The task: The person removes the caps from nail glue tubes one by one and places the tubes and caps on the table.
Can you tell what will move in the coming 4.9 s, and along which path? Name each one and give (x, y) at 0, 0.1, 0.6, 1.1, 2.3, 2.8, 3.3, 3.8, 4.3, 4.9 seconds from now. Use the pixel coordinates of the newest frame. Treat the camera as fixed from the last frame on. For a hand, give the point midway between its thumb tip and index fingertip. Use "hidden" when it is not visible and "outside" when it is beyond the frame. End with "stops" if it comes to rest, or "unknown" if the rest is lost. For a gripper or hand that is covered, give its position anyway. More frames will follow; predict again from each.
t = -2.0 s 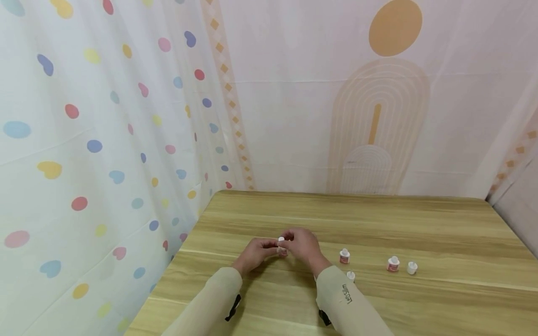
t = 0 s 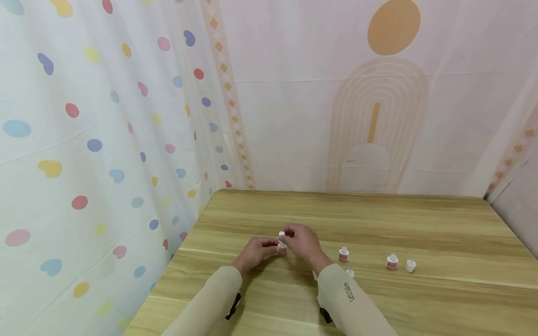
white nail glue cap with brush: (282, 235) (282, 235) (285, 232) (287, 230) (296, 227) (300, 225) stops
right hand: (268, 235) (268, 235) (271, 231) (273, 229) (283, 226) (287, 220) (287, 224) stops

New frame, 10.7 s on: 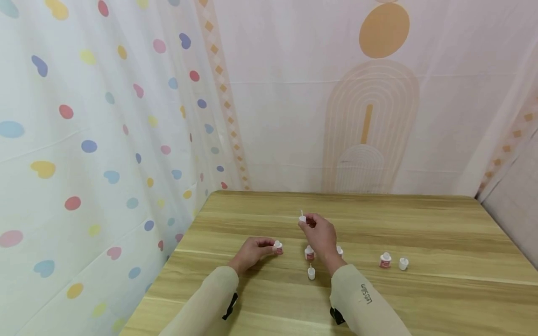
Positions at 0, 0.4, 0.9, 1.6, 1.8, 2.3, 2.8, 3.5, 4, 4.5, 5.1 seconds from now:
white nail glue cap with brush: (303, 219) (302, 220) (298, 221) (284, 228) (281, 231) (276, 239) (275, 249) (277, 260) (278, 263) stops
right hand: (289, 218) (289, 219) (284, 221) (269, 228) (267, 231) (262, 239) (261, 249) (263, 259) (265, 262) stops

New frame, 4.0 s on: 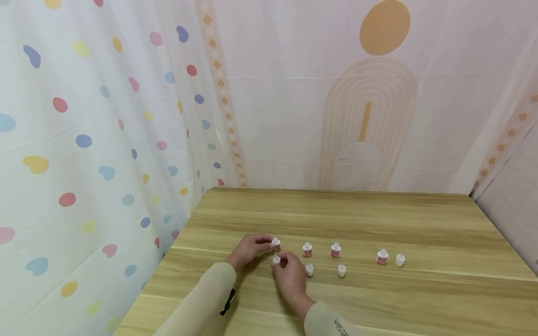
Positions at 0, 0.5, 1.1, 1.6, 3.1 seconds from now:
left hand: (264, 242) (264, 243) (264, 243) (264, 243) (260, 227)
right hand: (262, 260) (263, 261) (263, 262) (263, 261) (268, 246)

